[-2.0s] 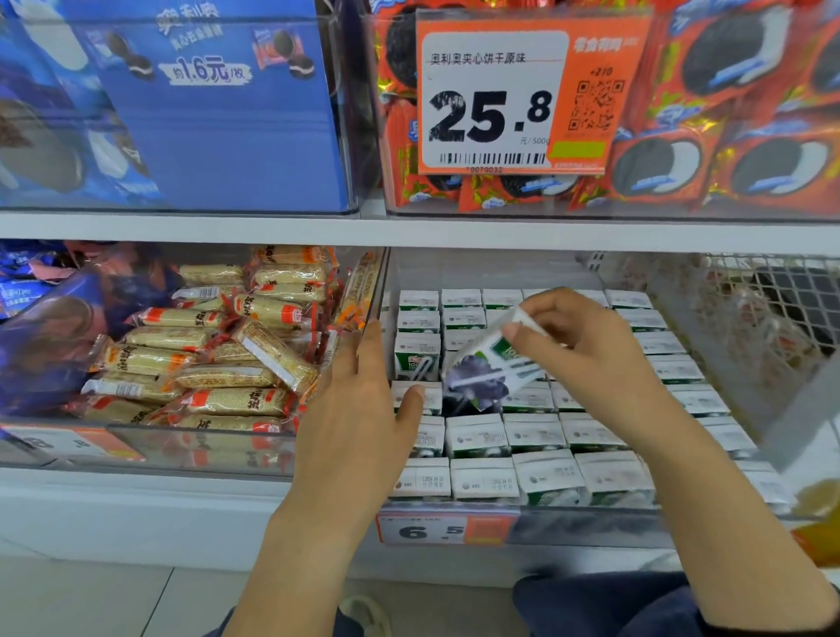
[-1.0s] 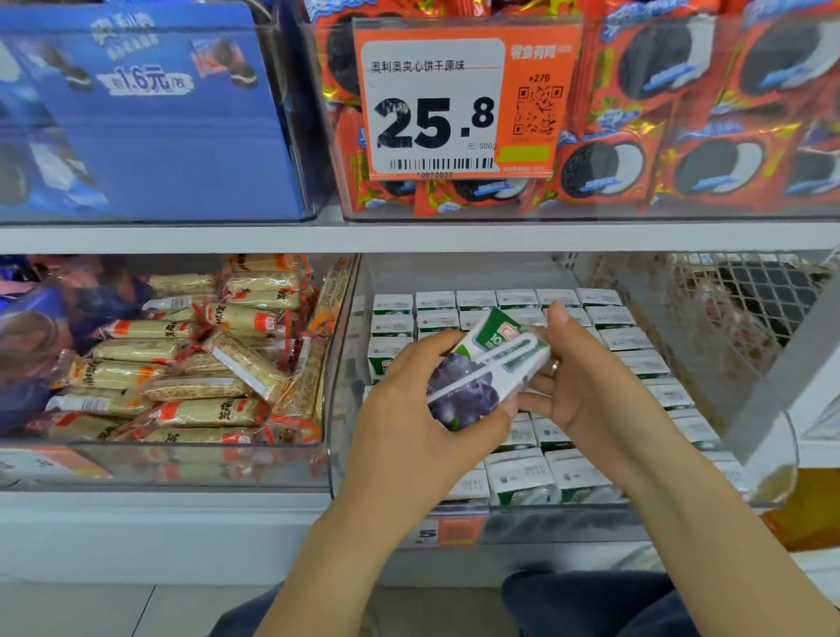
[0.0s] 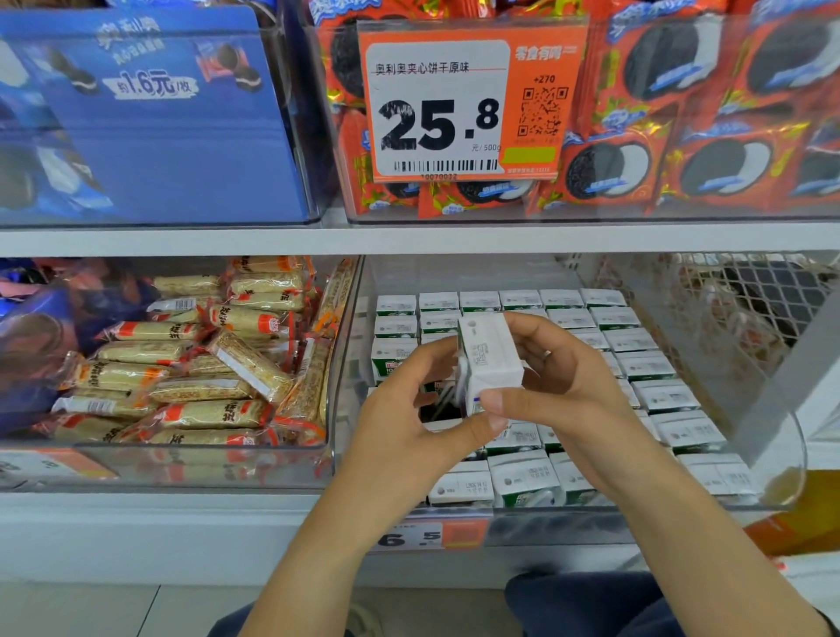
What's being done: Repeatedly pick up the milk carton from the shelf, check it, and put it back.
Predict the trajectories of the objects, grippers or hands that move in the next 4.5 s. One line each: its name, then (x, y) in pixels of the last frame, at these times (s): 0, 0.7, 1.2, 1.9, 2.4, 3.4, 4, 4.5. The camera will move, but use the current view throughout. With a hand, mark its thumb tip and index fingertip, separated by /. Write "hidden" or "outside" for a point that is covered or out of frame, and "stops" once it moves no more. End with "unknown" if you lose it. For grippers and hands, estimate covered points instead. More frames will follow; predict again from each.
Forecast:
small white and green carton with grape print: (487, 364) (457, 343) (473, 358) (484, 383) (512, 351) (454, 375) (455, 402) (455, 398)
left hand: (505, 416)/(482, 342) (468, 389)/(411, 298) (467, 397)/(437, 327) (452, 422)/(463, 344) (516, 414)/(486, 324) (440, 379)/(449, 325) (447, 405)/(463, 372) (473, 442)/(462, 396)
right hand: (482, 404)/(476, 325) (499, 351)/(472, 352) (514, 353)/(501, 300) (446, 434)/(486, 327) (557, 303)/(513, 320) (503, 410)/(498, 356) (507, 411)/(502, 357) (509, 413)/(504, 358)

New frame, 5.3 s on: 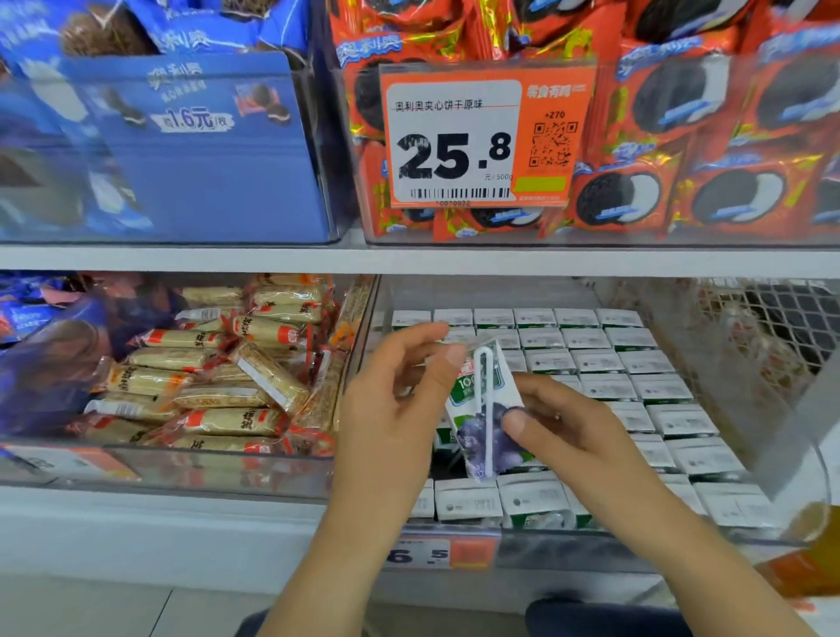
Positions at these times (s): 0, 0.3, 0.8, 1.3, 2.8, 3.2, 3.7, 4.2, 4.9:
small white and green carton with grape print: (487, 410) (485, 400) (469, 381) (510, 391) (489, 381) (526, 394) (517, 368) (515, 376) (486, 388)
left hand: (464, 351)/(462, 324) (462, 365)/(452, 325) (446, 362)/(443, 347) (504, 399)/(479, 344) (484, 392)/(466, 325) (510, 410)/(494, 338) (525, 426)/(486, 364) (468, 420)/(470, 346) (447, 368)/(436, 343)
right hand: (499, 417)/(474, 387) (500, 405)/(477, 372) (452, 457)/(473, 352) (496, 416)/(503, 376) (480, 431)/(501, 362) (522, 401)/(514, 362) (557, 396)/(526, 353) (555, 417)/(539, 327) (478, 426)/(501, 337)

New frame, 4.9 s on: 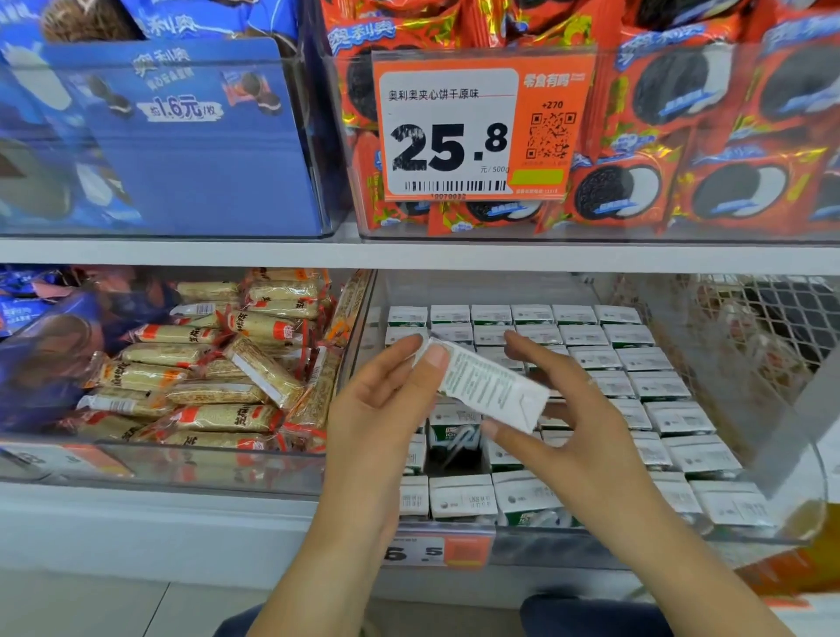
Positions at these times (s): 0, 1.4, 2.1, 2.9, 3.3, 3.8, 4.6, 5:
small white and green carton with grape print: (482, 385) (441, 438) (441, 453) stops
small white and green carton with grape print: (462, 496) (462, 496) (458, 496) (505, 392) (476, 400) (466, 386) (495, 393) (502, 386)
left hand: (441, 365)/(432, 339) (397, 396)/(344, 322) (400, 399)/(345, 327) (493, 421)/(472, 344) (494, 444)/(473, 352) (498, 431)/(462, 351) (516, 447)/(503, 366) (519, 450)/(497, 360)
right hand: (473, 423)/(497, 334) (429, 455)/(416, 396) (432, 511)/(422, 466) (536, 349)/(525, 373) (512, 356)/(487, 367) (492, 412)/(477, 330) (494, 424)/(491, 345) (496, 410)/(504, 340)

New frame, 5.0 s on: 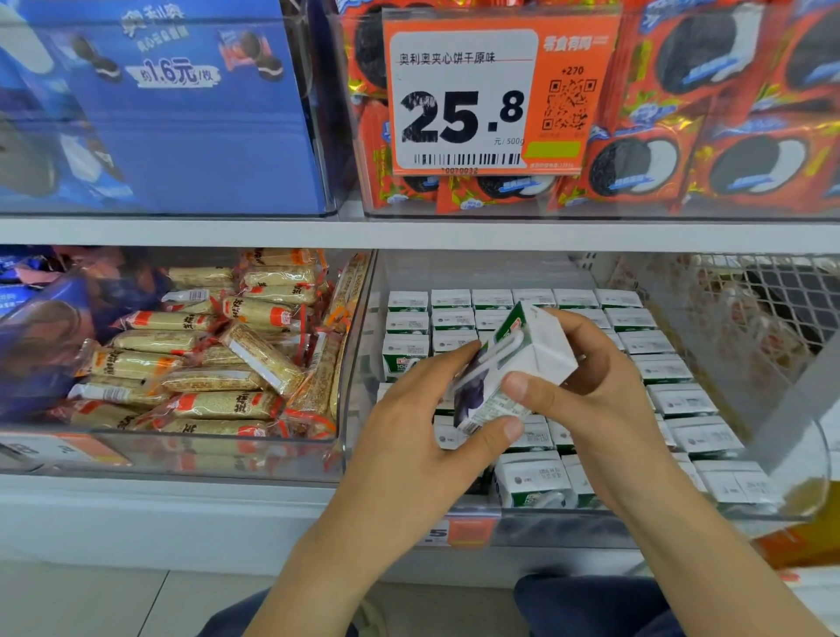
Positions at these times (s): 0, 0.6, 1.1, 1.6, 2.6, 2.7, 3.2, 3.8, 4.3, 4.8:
small white and green carton with grape print: (513, 368) (509, 370) (503, 348) (484, 369) (501, 381) (500, 381) (468, 378) (487, 428) (477, 469) (485, 485)
left hand: (531, 432)/(508, 342) (507, 424)/(484, 341) (478, 378)/(495, 345) (485, 376)/(450, 311) (448, 364)/(495, 365) (447, 362)/(494, 359) (468, 356)/(445, 324) (494, 429)/(491, 377) (483, 482)/(485, 440) (488, 437)/(488, 413)
right hand: (508, 392)/(514, 321) (519, 366)/(519, 319) (506, 370)/(489, 335) (478, 391)/(496, 347) (491, 402)/(525, 331) (488, 402)/(523, 331) (534, 384)/(496, 337) (487, 443)/(474, 368) (507, 485)/(490, 433) (517, 497)/(499, 445)

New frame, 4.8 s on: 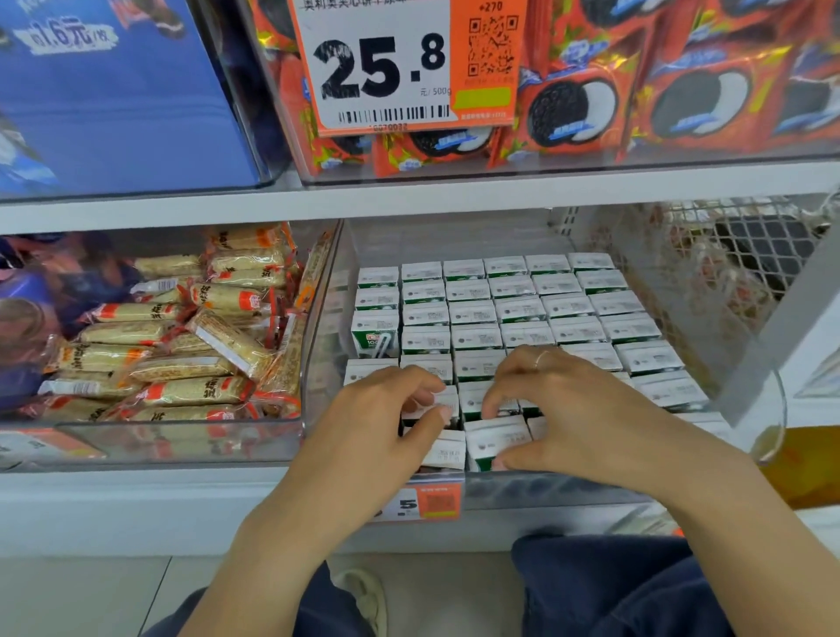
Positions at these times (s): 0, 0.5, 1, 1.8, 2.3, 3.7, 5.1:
small white and green carton with grape print: (497, 440) (532, 374) (511, 343) (476, 366) (468, 334) (485, 361) (484, 342)
left hand: (451, 404)/(452, 382) (443, 369)/(457, 355) (506, 377)/(500, 333) (503, 410)/(486, 330) (489, 381)/(473, 313) (486, 427)/(501, 348) (491, 395)/(467, 304)
right hand: (483, 461)/(466, 412) (521, 350)/(536, 331) (542, 305)/(523, 298) (513, 323)/(487, 301) (499, 371)/(482, 296) (445, 389)/(461, 287) (524, 326)/(495, 313)

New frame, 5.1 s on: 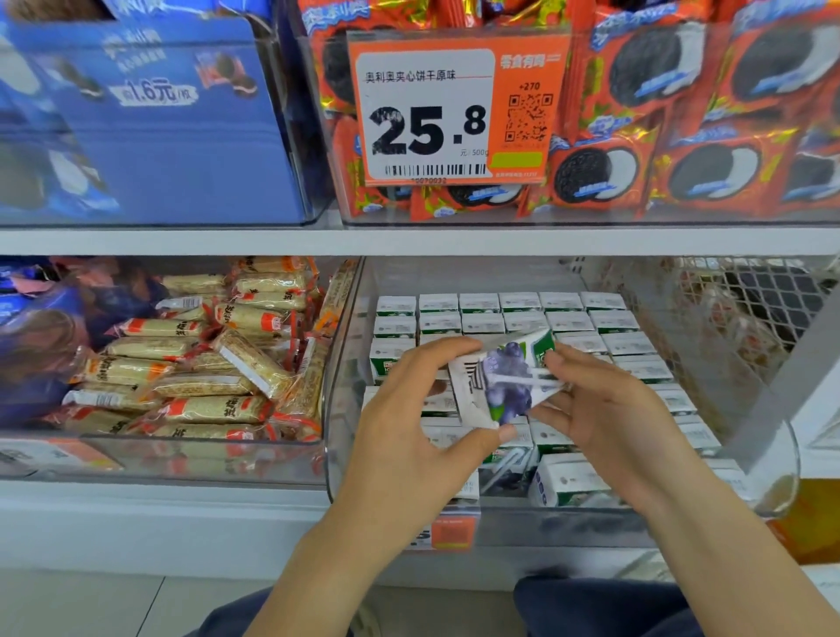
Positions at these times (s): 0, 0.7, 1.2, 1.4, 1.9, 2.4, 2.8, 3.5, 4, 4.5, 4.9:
small white and green carton with grape print: (507, 380) (510, 368) (559, 410) (547, 433) (513, 476) stops
small white and green carton with grape print: (509, 440) (509, 440) (509, 440) (509, 440) (509, 440) (499, 438) (517, 413) (514, 407) (502, 394) (504, 383) (516, 386)
left hand: (510, 431)/(492, 343) (503, 425)/(484, 338) (486, 453)/(483, 380) (462, 440)/(467, 377) (466, 442)/(467, 378) (467, 441)/(466, 378) (465, 439)/(465, 377) (494, 398)/(501, 383) (496, 409)/(495, 370) (503, 411)/(490, 349) (506, 397)/(497, 364)
right hand: (543, 365)/(514, 351) (551, 354)/(536, 340) (582, 410)/(566, 347) (545, 442)/(529, 380) (497, 457)/(481, 431) (474, 442)/(478, 405) (507, 383)/(515, 370) (535, 346)/(505, 370) (534, 364)/(505, 330) (490, 381)/(504, 331) (506, 388)/(508, 321)

